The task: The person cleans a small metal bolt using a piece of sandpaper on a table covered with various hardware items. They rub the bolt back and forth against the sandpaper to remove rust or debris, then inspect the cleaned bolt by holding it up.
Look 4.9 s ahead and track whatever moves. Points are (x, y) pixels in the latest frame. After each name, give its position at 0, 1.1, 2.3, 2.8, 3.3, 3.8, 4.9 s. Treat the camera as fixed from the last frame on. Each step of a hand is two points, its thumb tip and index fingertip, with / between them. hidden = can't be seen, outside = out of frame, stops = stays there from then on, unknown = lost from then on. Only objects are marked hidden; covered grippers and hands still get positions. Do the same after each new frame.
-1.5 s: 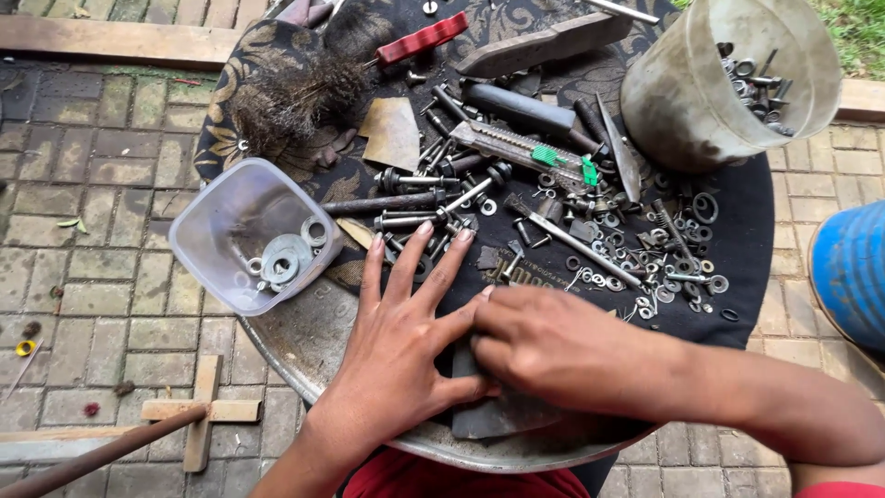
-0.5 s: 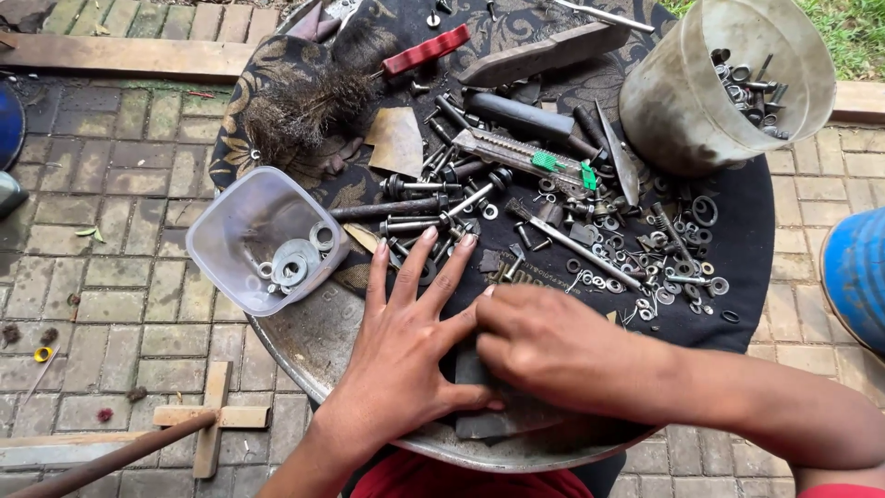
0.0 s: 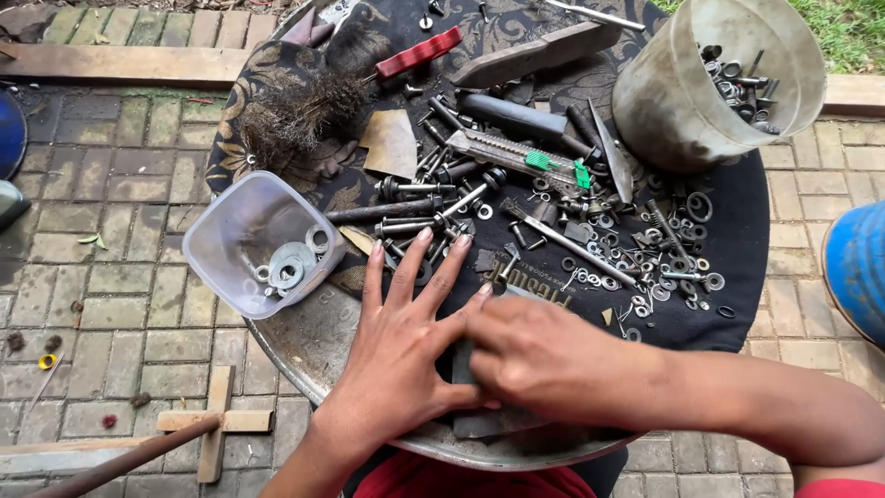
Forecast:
gray sandpaper piece with brown backing: (501, 412) (508, 371) (500, 410) (498, 414) (505, 376) (496, 390) (498, 382)
small round-headed metal bolt: hidden hidden hidden hidden (491, 299) (465, 333) hidden
left hand: (497, 400)/(494, 287) (496, 407)/(488, 288) (495, 405)/(488, 287) (497, 402)/(488, 289) (495, 378)/(478, 300) (468, 348)/(462, 319) (462, 341)/(461, 303)
right hand: (474, 381)/(501, 368) (500, 339)/(491, 333) (472, 379)/(503, 366) (469, 382)/(490, 378) (496, 286)/(488, 268) (467, 319)/(459, 303) (477, 353)/(471, 347)

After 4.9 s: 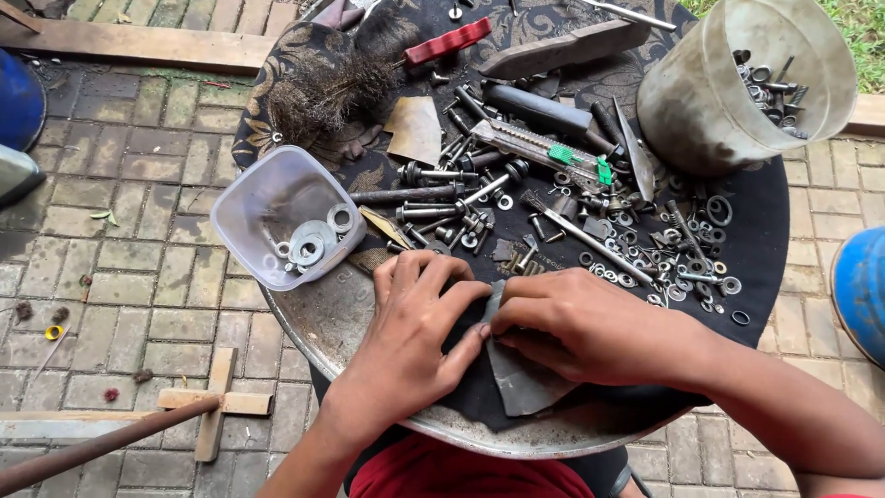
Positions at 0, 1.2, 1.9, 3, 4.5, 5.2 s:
gray sandpaper piece with brown backing: (520, 371) (511, 372) (535, 361) (487, 335) (473, 355) (476, 353)
small round-headed metal bolt: hidden hidden (518, 284) (480, 290) hidden hidden
left hand: (486, 329)/(487, 291) (491, 325)/(489, 288) (486, 329)/(484, 303) (462, 304)/(458, 294) (471, 309)/(471, 286) (471, 309)/(471, 288)
right hand: (501, 341)/(495, 335) (521, 328)/(532, 332) (532, 293)/(519, 279) (493, 297)/(481, 282) (483, 336)/(496, 336) (488, 340)/(496, 336)

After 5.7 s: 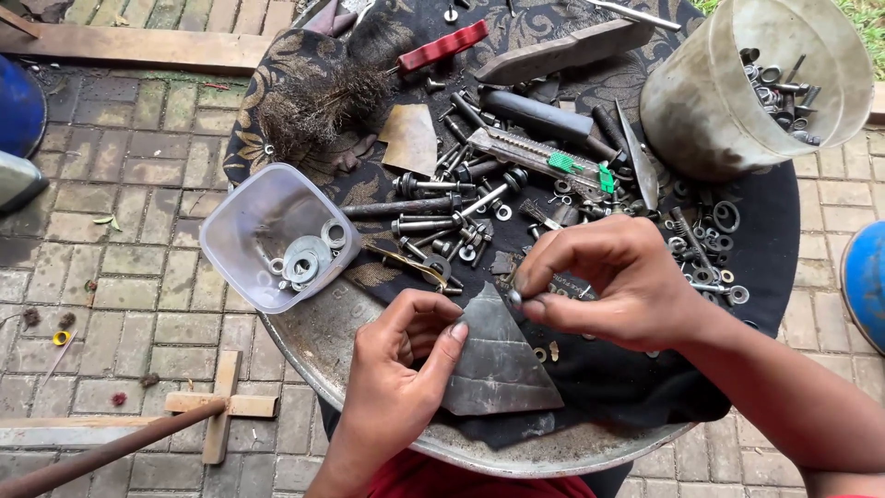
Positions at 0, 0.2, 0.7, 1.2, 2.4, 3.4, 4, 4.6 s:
gray sandpaper piece with brown backing: (495, 362) (496, 363) (495, 358) (488, 363) (489, 372) (498, 380) (497, 373) (502, 370)
small round-headed metal bolt: (516, 296) (539, 306) (543, 332) hidden (498, 338) (493, 341) (528, 332) (575, 321)
right hand: (526, 309)/(535, 299) (554, 315)/(550, 301) (555, 340)/(551, 325) (493, 329)/(484, 323) (516, 345)/(524, 320) (502, 345)/(522, 319) (526, 334)/(542, 311) (588, 333)/(585, 314)

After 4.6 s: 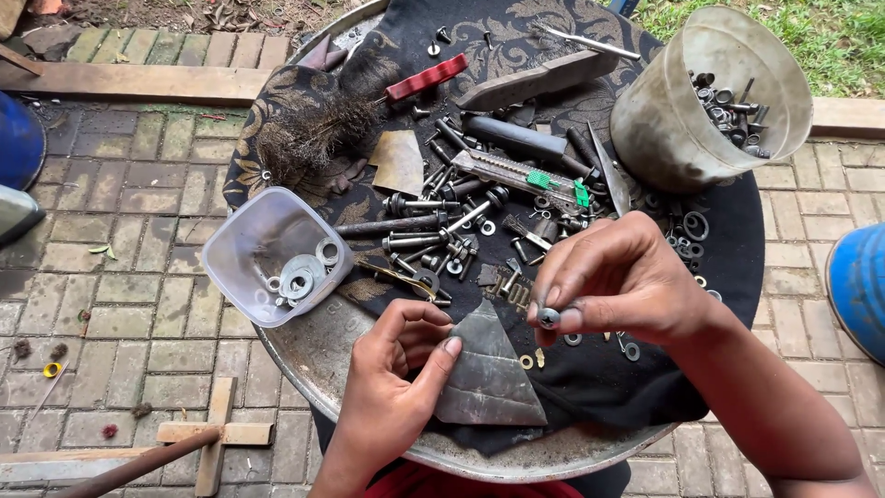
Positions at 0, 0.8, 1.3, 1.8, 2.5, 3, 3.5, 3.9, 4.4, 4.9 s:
gray sandpaper piece with brown backing: (488, 373) (479, 373) (473, 372) (467, 373) (476, 372) (484, 382) (488, 387) (487, 389) (483, 395) (483, 400)
small round-headed metal bolt: (548, 318) hidden hidden hidden hidden (470, 328) stops
left hand: (458, 344)/(448, 327) (454, 335)/(442, 317) (451, 336)/(435, 322) (453, 334)/(438, 326) (452, 336)/(437, 329) (459, 344)/(470, 331) (474, 354)/(473, 329) (473, 353)/(467, 335) (465, 342)/(465, 340) (461, 343)/(465, 341)
right hand: (559, 329)/(555, 311) (478, 331)/(473, 324) (478, 333)/(469, 328) (474, 344)/(474, 339) (477, 337)/(477, 329) (484, 343)/(477, 334) (482, 350)/(480, 338) (480, 340)/(475, 331) (479, 342)/(462, 323) (476, 341)/(460, 326)

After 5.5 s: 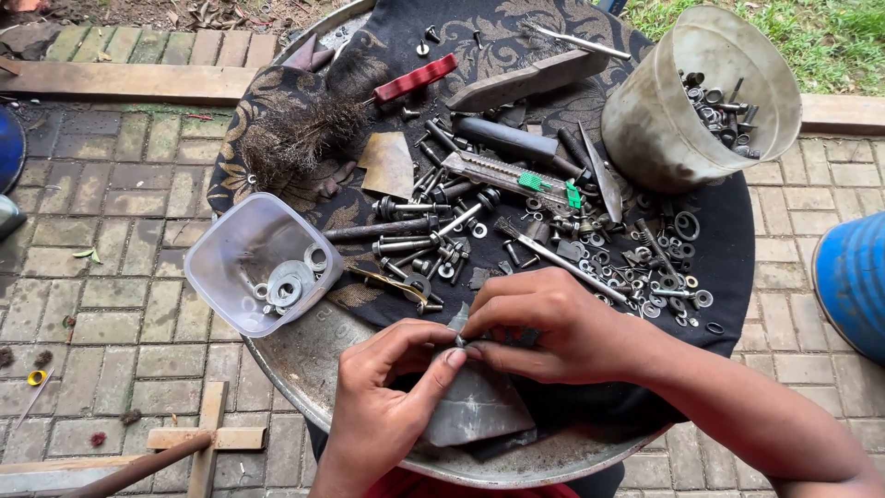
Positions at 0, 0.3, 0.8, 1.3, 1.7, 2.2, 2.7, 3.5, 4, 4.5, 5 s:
left hand: (461, 355)/(457, 341) (457, 356)/(454, 340) (459, 357)/(451, 313) (461, 356)/(454, 312) (458, 355)/(453, 312) (455, 352)/(451, 315) (456, 352)/(457, 317) stops
right hand: (471, 351)/(463, 339) (470, 331)/(466, 320) (467, 334)/(475, 328) (468, 341)/(481, 332) (471, 356)/(478, 344) (468, 361)/(480, 348) (484, 368)/(489, 348) (483, 394)/(499, 366) (478, 386)/(492, 367) (479, 389)/(480, 365) (485, 397)/(484, 376)

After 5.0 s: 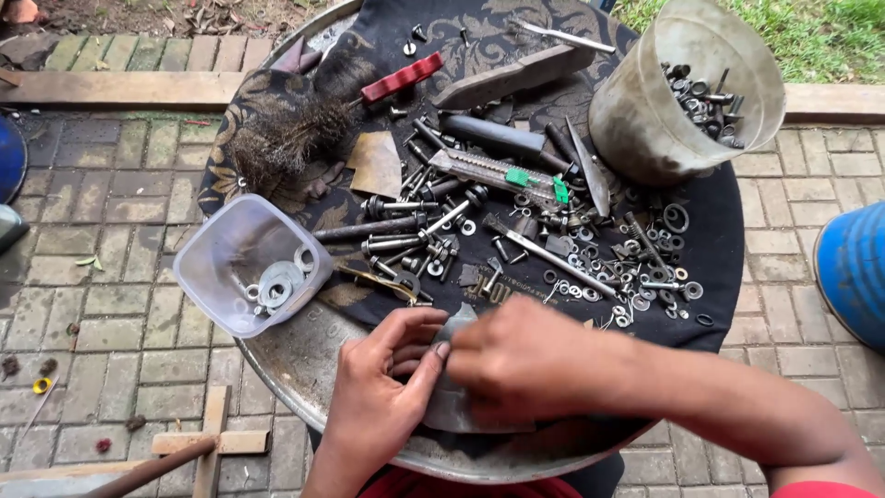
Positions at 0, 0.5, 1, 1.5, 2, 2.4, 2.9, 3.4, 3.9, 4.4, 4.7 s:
gray sandpaper piece with brown backing: (455, 393) (455, 396) (475, 382) (476, 381) (476, 379) (471, 391) (457, 403) (470, 377) (471, 318) (433, 197) (410, 173)
small round-headed metal bolt: hidden hidden hidden (530, 255) (525, 277) hidden hidden hidden hidden hidden hidden
left hand: (446, 350)/(446, 320) (445, 351)/(445, 321) (447, 350)/(447, 322) (446, 351)/(446, 321) (447, 348)/(446, 318) (442, 347)/(430, 299) (435, 346)/(434, 302) (433, 351)/(437, 325) (409, 264)/(436, 278) (386, 137)/(420, 156) (359, 137)/(391, 162)
right hand: (476, 395)/(473, 374) (471, 387)/(476, 362) (476, 332)/(502, 316) (543, 254)/(523, 254) (530, 267)/(518, 281) (451, 341)/(481, 341) (448, 345)/(478, 359) (497, 223)/(514, 226) (486, 206)/(518, 210) (497, 211)/(506, 210) (498, 253)/(515, 254)

